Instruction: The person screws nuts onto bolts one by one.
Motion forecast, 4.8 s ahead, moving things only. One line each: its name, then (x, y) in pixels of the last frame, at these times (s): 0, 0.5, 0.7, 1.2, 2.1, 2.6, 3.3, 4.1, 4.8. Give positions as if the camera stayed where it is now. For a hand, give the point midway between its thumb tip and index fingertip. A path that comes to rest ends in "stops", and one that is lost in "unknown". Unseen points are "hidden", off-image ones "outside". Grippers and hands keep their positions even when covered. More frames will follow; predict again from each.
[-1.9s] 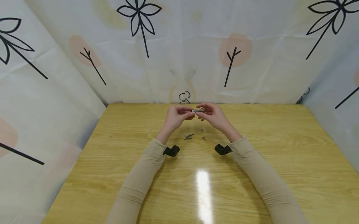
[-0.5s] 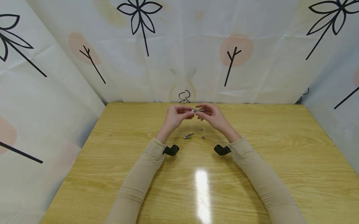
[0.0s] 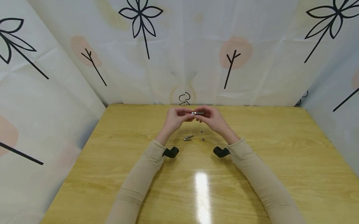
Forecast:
large silver bolt: (197, 113) (197, 114) (197, 114) (198, 114) (198, 114) (197, 113) (197, 113) (195, 114) (195, 121)
large silver nut: (195, 113) (194, 113) (194, 114) (195, 114) (195, 114) (194, 113) (194, 113) (192, 114) (192, 121)
right hand: (194, 113) (194, 115) (194, 114) (194, 114) (194, 114) (194, 114) (193, 115) (199, 114) (198, 120)

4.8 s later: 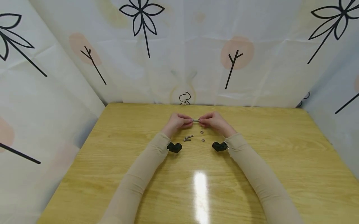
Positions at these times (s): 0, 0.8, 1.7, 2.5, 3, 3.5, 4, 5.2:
medium silver bolt: (189, 137) (189, 137) (189, 137) (189, 137) (189, 136) (188, 133) (196, 120) (198, 119)
medium silver nut: (202, 132) (202, 132) (202, 132) (202, 132) (202, 132) (202, 133) (205, 118) (202, 119)
left hand: (191, 119) (191, 122) (183, 120) (187, 131) (188, 135) (186, 134) (194, 121) (195, 120)
right hand: (199, 120) (200, 122) (205, 117) (205, 125) (202, 131) (201, 133) (204, 118) (203, 120)

